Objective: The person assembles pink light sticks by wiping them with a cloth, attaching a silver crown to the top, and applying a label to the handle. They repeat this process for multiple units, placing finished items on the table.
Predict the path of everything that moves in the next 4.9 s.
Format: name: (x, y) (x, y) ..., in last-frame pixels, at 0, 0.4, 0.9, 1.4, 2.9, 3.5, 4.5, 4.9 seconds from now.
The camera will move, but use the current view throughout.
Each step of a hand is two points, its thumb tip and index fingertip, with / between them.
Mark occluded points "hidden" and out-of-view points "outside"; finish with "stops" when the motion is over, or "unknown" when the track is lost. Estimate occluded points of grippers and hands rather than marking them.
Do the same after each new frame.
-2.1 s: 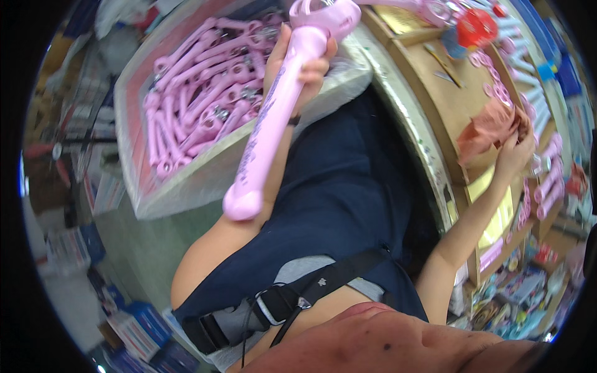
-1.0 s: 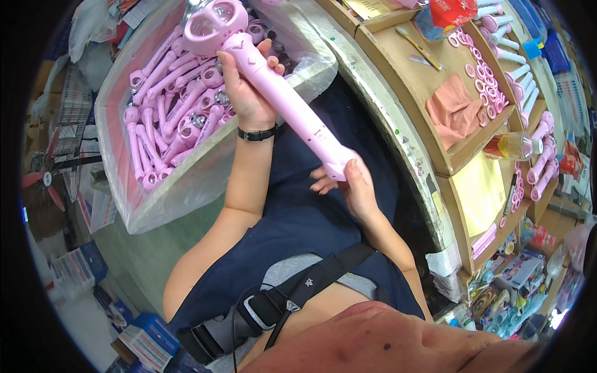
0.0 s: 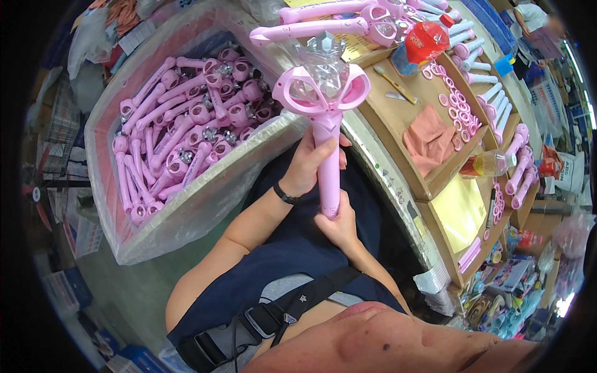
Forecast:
pink light stick with silver crown: (326, 131) (328, 146) (345, 147) (334, 143) (329, 160) (312, 139) stops
left hand: (325, 135)/(334, 120) (308, 93)/(302, 70) (306, 95)/(313, 79) (325, 101)/(305, 78) (284, 112)/(340, 114) (250, 110)/(290, 87) (265, 148)/(285, 107) (268, 144)/(290, 105)
right hand: (319, 215)/(327, 191) (325, 233)/(323, 215) (340, 238)/(330, 215) (332, 214)/(347, 192) (472, 208)/(480, 203) (486, 223)/(483, 221) (389, 163)/(388, 160) (389, 161)/(389, 158)

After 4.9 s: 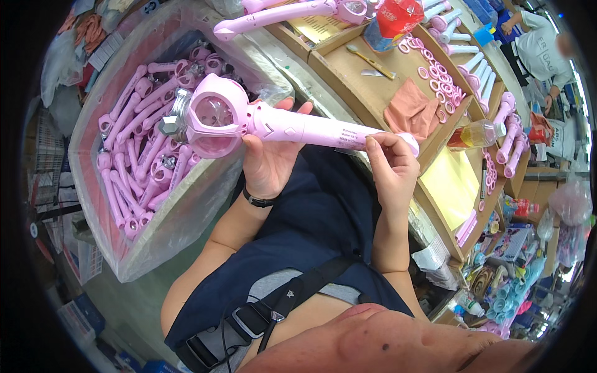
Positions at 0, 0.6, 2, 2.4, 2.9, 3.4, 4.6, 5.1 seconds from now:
pink light stick with silver crown: (287, 126) (286, 125) (343, 70) (354, 77) (524, 145) (526, 172) (516, 171) (516, 171)
small clear text label: (350, 137) (350, 138) (335, 133) (352, 131) hidden hidden hidden hidden
left hand: (239, 140)/(259, 95) (242, 141)/(259, 96) (339, 79)/(365, 81) (334, 107)/(357, 109) (361, 163)/(369, 147) (268, 173)/(268, 166) (149, 169)/(149, 165) (133, 178)/(128, 171)
right hand: (370, 141)/(370, 138) (366, 141)/(367, 139) (311, 186)/(321, 166) (330, 180)/(345, 165) (481, 186)/(476, 176) (507, 175)/(504, 183) (516, 235)/(520, 234) (399, 139)/(399, 132)

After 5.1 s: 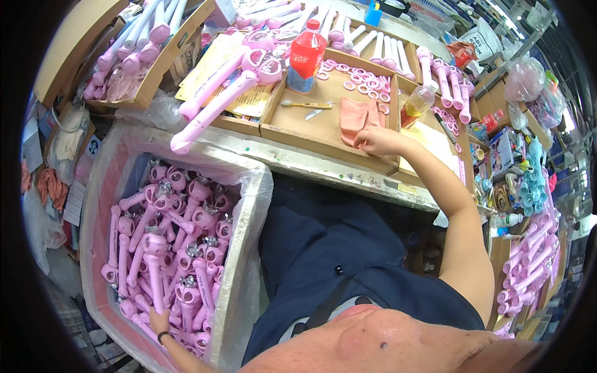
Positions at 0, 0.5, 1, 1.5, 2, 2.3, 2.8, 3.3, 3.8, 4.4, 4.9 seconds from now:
pink light stick with silver crown: (155, 270) (207, 190) (342, 159) (359, 155) (348, 148) (374, 146) (291, 145) (277, 214) (297, 205) (320, 187) (337, 218)
salmon cloth: (360, 121) (371, 128) (374, 109) (343, 150) (333, 178) (357, 124) (331, 213) (360, 188) (360, 169) (314, 184) (385, 177)
left hand: (165, 311)/(156, 308) (259, 265)/(243, 251) (359, 224)/(349, 215) (361, 227)/(345, 208) (348, 215)/(333, 200) (341, 221)/(332, 200) (291, 215)/(270, 172) (241, 247)/(226, 189) (315, 191)/(290, 164) (328, 195)/(323, 175) (355, 220)/(335, 184)
right hand: (363, 150)/(360, 145) (395, 91)/(391, 94) (384, 76)/(371, 78) (358, 137)/(353, 128) (339, 170)/(330, 164) (375, 122)/(367, 116) (331, 224)/(331, 203) (364, 180)/(368, 158) (384, 166)/(371, 156) (325, 170)/(332, 145) (360, 147)/(341, 139)

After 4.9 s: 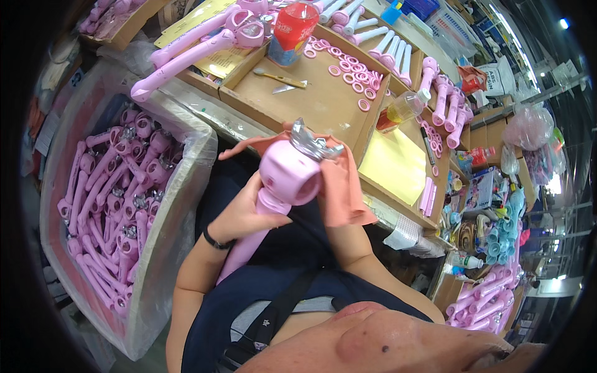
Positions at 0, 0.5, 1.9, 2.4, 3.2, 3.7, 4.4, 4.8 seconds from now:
pink light stick with silver crown: (269, 207) (266, 193) (224, 190) (249, 199) (267, 191) (266, 191) (269, 192) (273, 192)
salmon cloth: (338, 177) (275, 191) (326, 92) (334, 103) stops
wooden-handled scraper knife: hidden hidden hidden hidden (357, 206) (331, 176) stops
left hand: (287, 214)/(279, 169) (280, 187)/(267, 149) (195, 148)/(236, 142) (217, 156)/(267, 163) (248, 150)/(293, 167) (247, 150)/(288, 162) (252, 152)/(287, 167) (259, 155)/(288, 167)
right hand: (315, 136)/(298, 122) (286, 156)/(293, 139) (332, 101)/(348, 84) (294, 162)/(299, 121) (352, 207)/(357, 201) (323, 174)/(330, 173) stops

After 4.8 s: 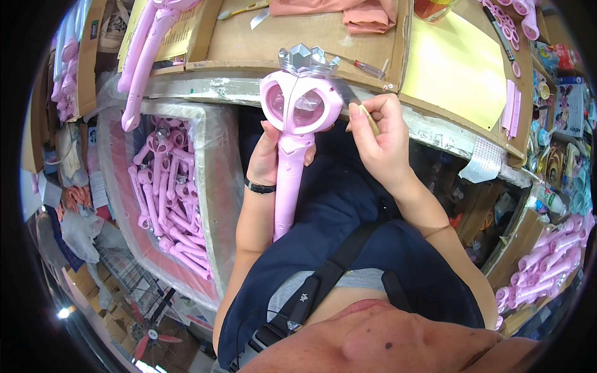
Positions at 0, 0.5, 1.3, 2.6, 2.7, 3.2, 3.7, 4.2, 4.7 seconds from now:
pink light stick with silver crown: (293, 151) (287, 150) (290, 147) (298, 158) (297, 159) (304, 176) (289, 165) (295, 172) (295, 181)
wooden-handled scraper knife: (360, 109) (358, 103) (348, 98) (361, 140) (364, 132) (419, 138) (500, 188) (488, 177) (420, 184)
left hand: (255, 121)/(309, 108) (243, 115)/(311, 107) (250, 110)/(313, 102) (289, 137)/(277, 101) (275, 136)/(303, 110) (334, 174)/(292, 107) (296, 161)/(284, 120) (312, 170)/(291, 120) (324, 172)/(287, 110)
right hand: (351, 113)/(362, 112) (348, 118)/(358, 114) (334, 104)/(349, 100) (356, 139)/(358, 133) (358, 137)/(359, 131) (417, 146)/(415, 136) (512, 185)/(503, 182) (499, 174)/(491, 174) (427, 182)/(428, 181)

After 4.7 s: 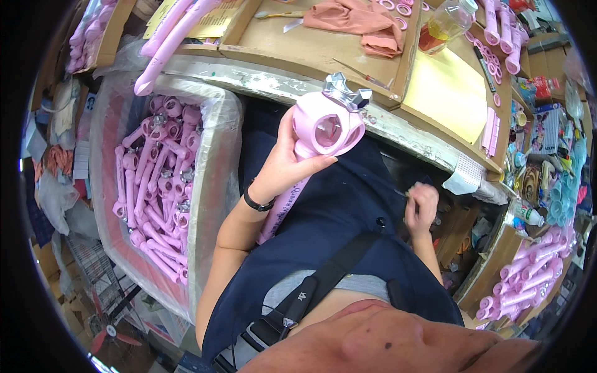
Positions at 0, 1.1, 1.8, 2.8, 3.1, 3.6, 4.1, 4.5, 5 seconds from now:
pink light stick with silver crown: (303, 168) (210, 143) (211, 152) (224, 137) (233, 119) (301, 46) (287, 16) (283, 19) (283, 19)
clear bottle of amber drink: (445, 26) (445, 26) (445, 26) (445, 26) (445, 26) (445, 26) (456, 12) (466, 14) (466, 14)
yellow label sheet: (447, 93) (447, 93) (447, 93) (447, 93) (447, 93) (447, 93) (447, 93) (449, 87) (490, 116)
left hand: (332, 161)/(306, 104) (159, 145)/(188, 101) (163, 152)/(197, 94) (181, 126)/(214, 94) (171, 111)/(216, 65) (304, 64)/(292, 32) (269, 45)/(271, 9) (300, 43)/(303, 9) (421, 84)/(424, 56)
right hand: (413, 195)/(415, 192) (322, 184)/(323, 154) (334, 187)/(317, 172) (330, 177)/(311, 174) (316, 204)/(308, 179) (434, 60)/(457, 50) (434, 13)/(457, 10) (480, 82)/(477, 85) (490, 182)/(501, 155)

